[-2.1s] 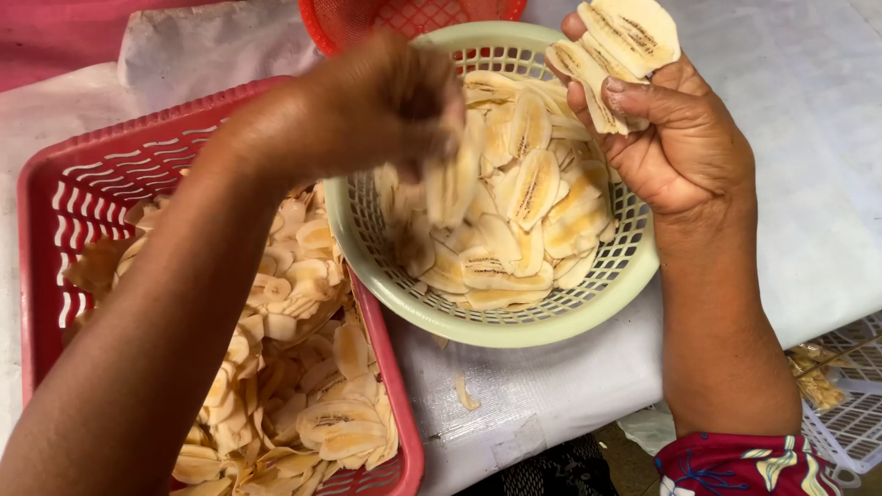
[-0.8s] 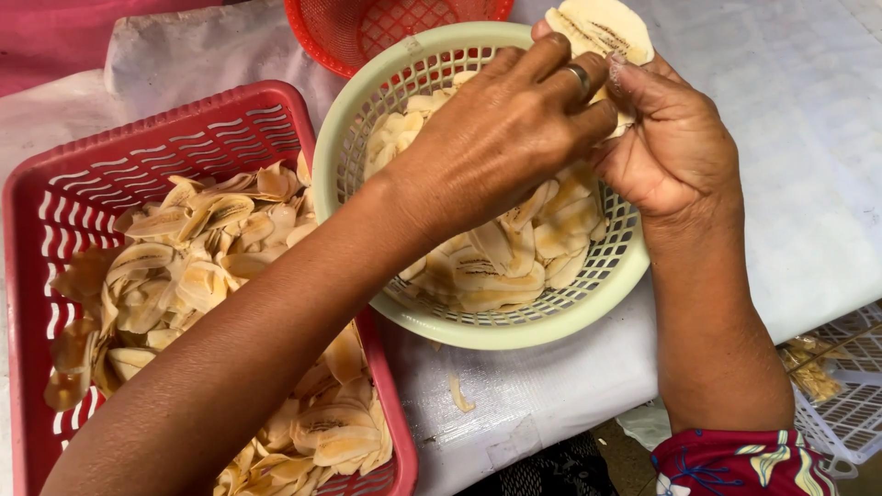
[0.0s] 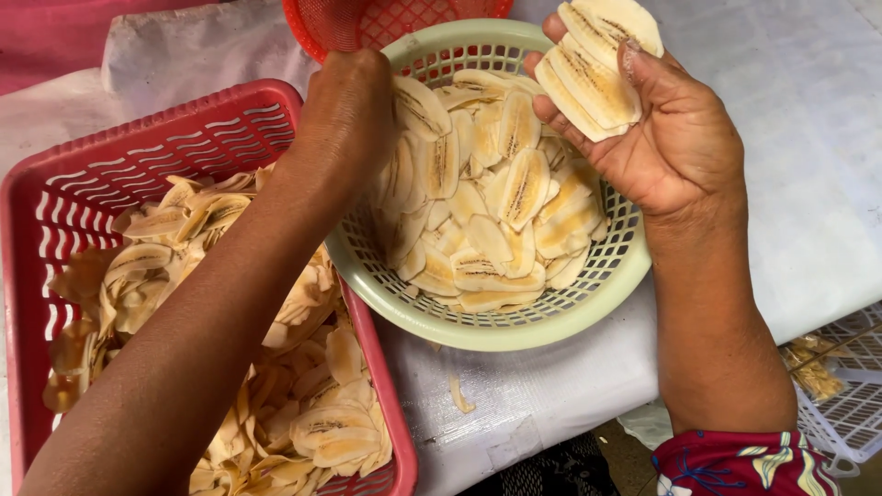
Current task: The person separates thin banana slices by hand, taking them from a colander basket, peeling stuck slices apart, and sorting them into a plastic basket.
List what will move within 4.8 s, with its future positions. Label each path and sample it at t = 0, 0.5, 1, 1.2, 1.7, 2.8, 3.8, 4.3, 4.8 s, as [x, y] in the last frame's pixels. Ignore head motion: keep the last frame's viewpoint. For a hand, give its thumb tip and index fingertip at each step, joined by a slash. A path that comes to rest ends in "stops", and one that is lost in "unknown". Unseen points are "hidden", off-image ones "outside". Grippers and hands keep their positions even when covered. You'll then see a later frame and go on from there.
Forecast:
small stack of banana slices: [597, 69] [599, 68] [564, 112] [566, 109] [591, 87] [579, 135] [576, 86] [587, 64] [558, 123]
left hand: [377, 100]/[381, 93] [549, 102]/[591, 72] [560, 52]/[568, 34] [551, 48]/[549, 40] [492, 8]/[488, 10] [570, 107]/[597, 85] [546, 57]/[558, 48] [436, 208]/[437, 211] [462, 202]/[458, 137]
right hand: [633, 44]/[586, 6] [665, 25]/[579, 22] [656, 22]/[537, 47] [636, 31]/[546, 52] [655, 18]/[588, 25] [669, 17]/[556, 22] [617, 54]/[581, 55] [628, 47]/[615, 17] [576, 92]/[575, 91]

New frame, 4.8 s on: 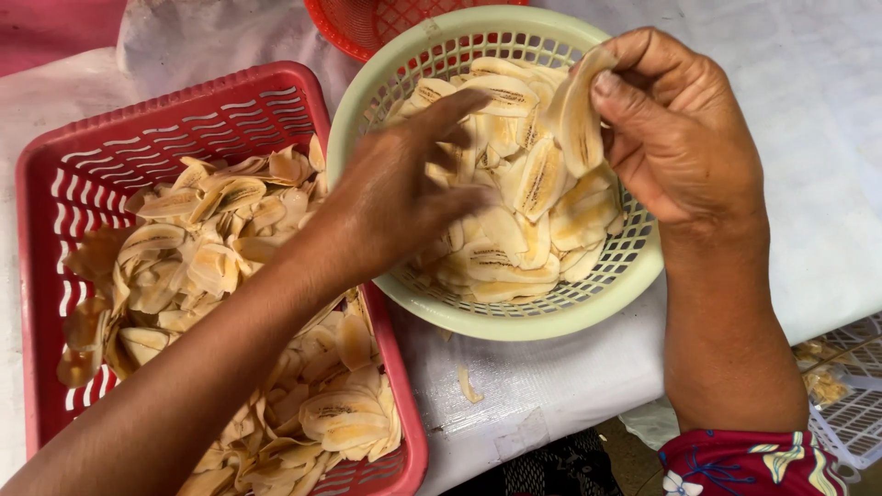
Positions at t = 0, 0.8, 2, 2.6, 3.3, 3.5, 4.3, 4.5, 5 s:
small stack of banana slices: [580, 113] [544, 142] [472, 216] [532, 165] hidden hidden hidden hidden hidden
large clump of banana slices: hidden hidden hidden hidden hidden hidden [298, 246] [304, 251] [223, 261]
left hand: [478, 190]/[477, 124] [518, 123]/[524, 122] [456, 211]/[458, 195] [399, 257]/[417, 249] [351, 117]/[369, 102] [308, 232]/[318, 210] [290, 262]/[280, 225] [295, 249]/[258, 232] [215, 250]/[212, 210]
right hand: [600, 83]/[599, 81] [571, 117]/[582, 103] [503, 221]/[507, 197] [560, 166]/[557, 159] [600, 108]/[582, 53] [508, 90]/[536, 37] [633, 32]/outside [628, 30]/outside [644, 37]/[659, 11]

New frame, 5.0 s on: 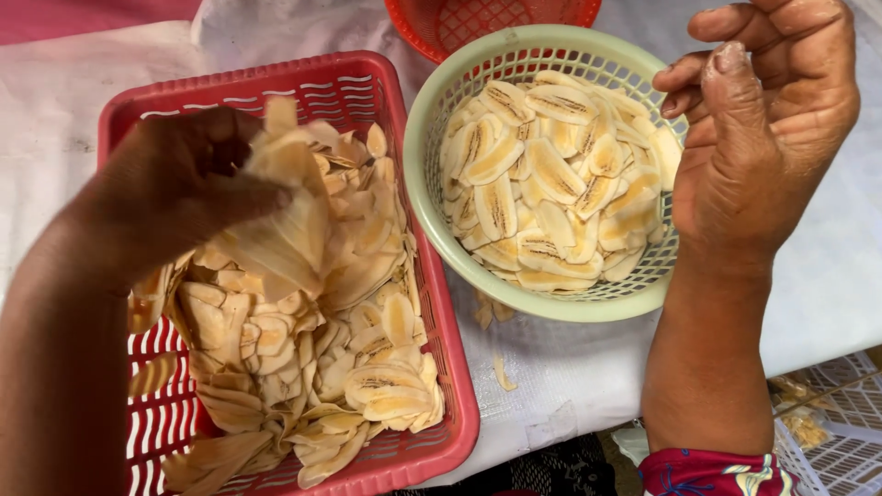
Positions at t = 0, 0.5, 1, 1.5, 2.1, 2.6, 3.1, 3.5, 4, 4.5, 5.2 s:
large clump of banana slices: [283, 214] [328, 169] [488, 84] [607, 86] [621, 89] [624, 90] [676, 66] [656, 83] [637, 113] [691, 71] [634, 97]
left hand: [279, 202]/[279, 165] [279, 161]/[316, 139] [461, 69]/[493, 53] outside [524, 18]/outside [561, 28]/[579, 11] [487, 136]/[509, 140] [580, 101]/[617, 70] [585, 125]/[634, 84] [506, 123]/[517, 125] [546, 92]/[589, 55]
right hand: [720, 53]/[737, 32] [686, 68]/[688, 53] [720, 45]/[616, 29] [727, 72]/[608, 35] [757, 73]/[632, 35] [765, 66]/[628, 27] [826, 50]/[690, 0] [780, 52]/[644, 18] [724, 59]/[595, 46] [851, 59]/[708, 7] [760, 41]/[618, 27]

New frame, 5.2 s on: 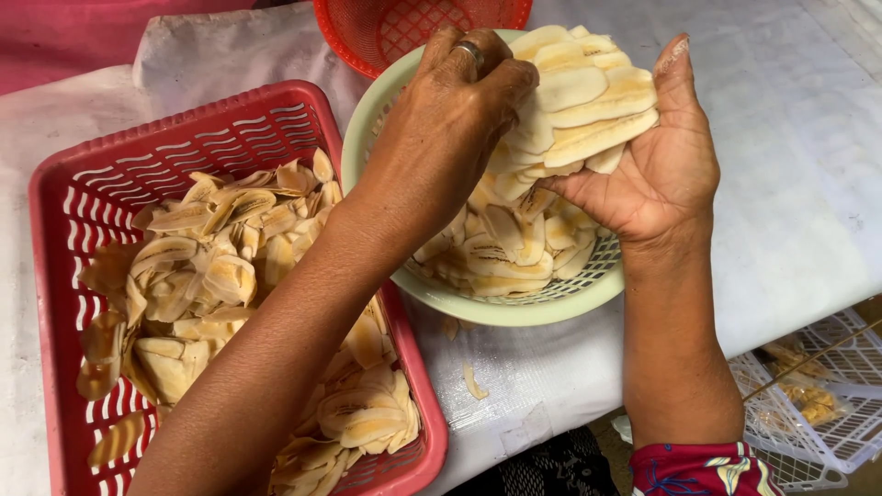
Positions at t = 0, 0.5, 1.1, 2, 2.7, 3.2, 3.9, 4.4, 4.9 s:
large clump of banana slices: [579, 103] [577, 104] [610, 79] [610, 79] [609, 80] [610, 80] [603, 82] [576, 113] [562, 124]
left hand: [491, 109]/[527, 70] [506, 99]/[517, 59] [472, 79]/[477, 62] [375, 71]/[397, 71] [410, 105]/[423, 100] [394, 121]/[418, 96] [421, 127]/[433, 131] [527, 106]/[545, 71] [498, 135]/[519, 86]
right hand: [690, 40]/[553, 38] [689, 40]/[551, 41] [727, 46]/[604, 23] [727, 48]/[607, 21] [727, 45]/[603, 20] [728, 42]/[602, 16] [720, 39]/[594, 15] [653, 50]/[536, 57] [624, 62]/[521, 59]

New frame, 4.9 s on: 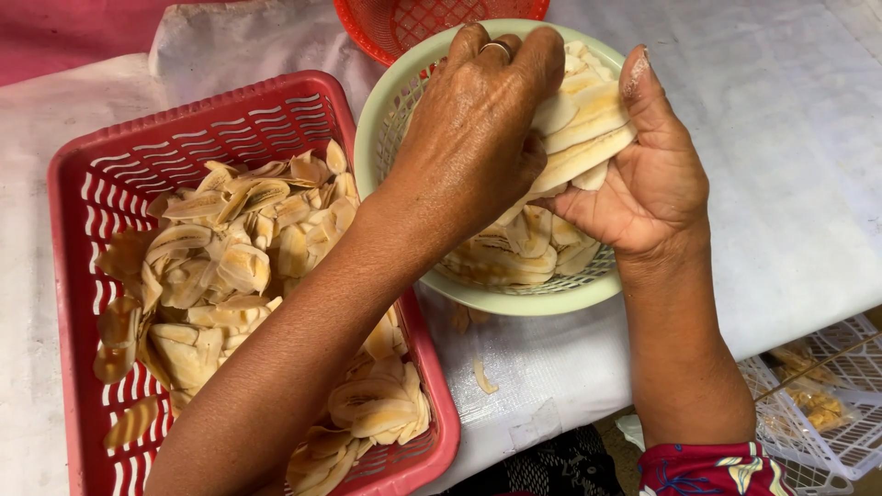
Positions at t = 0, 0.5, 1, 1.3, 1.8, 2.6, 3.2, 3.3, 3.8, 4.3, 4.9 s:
large clump of banana slices: [582, 118] [575, 103] [585, 95] [580, 97] [588, 98] [558, 117] [581, 101] [585, 97] [578, 99] [546, 79] [572, 103]
left hand: [516, 129]/[538, 78] [472, 118]/[475, 91] [424, 165]/[429, 150] [433, 134]/[444, 131] [542, 128]/[579, 80] [519, 40]/[532, 37] [421, 146]/[433, 158] [423, 162]/[438, 168] [408, 116]/[430, 111] [584, 142]/[611, 88] [499, 35]/[501, 36]
right hand: [649, 54]/[541, 51] [688, 45]/[565, 40] [704, 40]/[589, 29] [699, 43]/[587, 29] [699, 50]/[560, 48] [661, 53]/[532, 53] [698, 54]/[571, 42] [700, 53]/[571, 41] [697, 51]/[574, 38] [677, 57]/[561, 55] [678, 62]/[574, 42]

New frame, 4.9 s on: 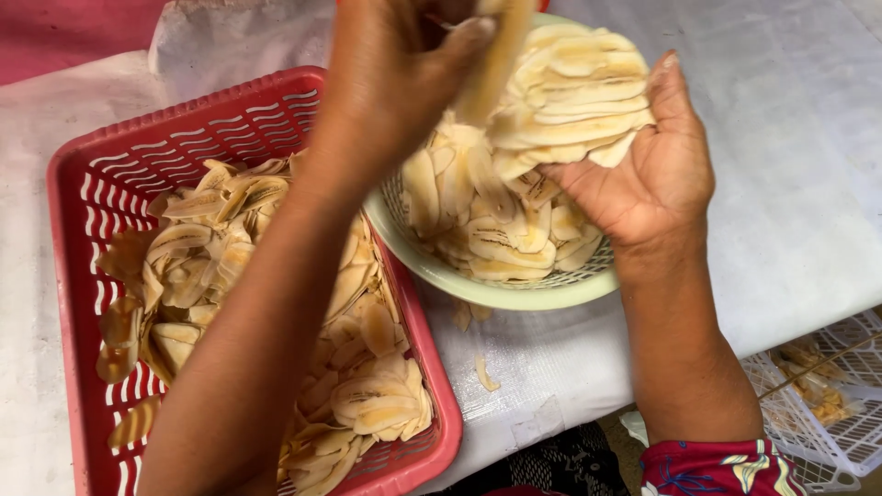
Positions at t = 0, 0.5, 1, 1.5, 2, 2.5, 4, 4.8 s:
large clump of banana slices: [568, 99] [585, 86] [589, 86] [583, 84] [583, 93] [572, 109] [600, 92] [579, 115]
left hand: [491, 31]/[494, 33] [414, 113]/[421, 101] [536, 128]/[554, 91] [524, 146]/[545, 128] [542, 123]/[552, 102] [538, 58]/[550, 55] [448, 122]/[460, 128] [520, 132]/[566, 72]
right hand: [674, 56]/[569, 37] [701, 46]/[592, 27] [688, 51]/[582, 27] [687, 53]/[571, 41] [683, 58]/[569, 48] [689, 50]/[553, 41] [715, 48]/[614, 29] [663, 55]/[557, 55]

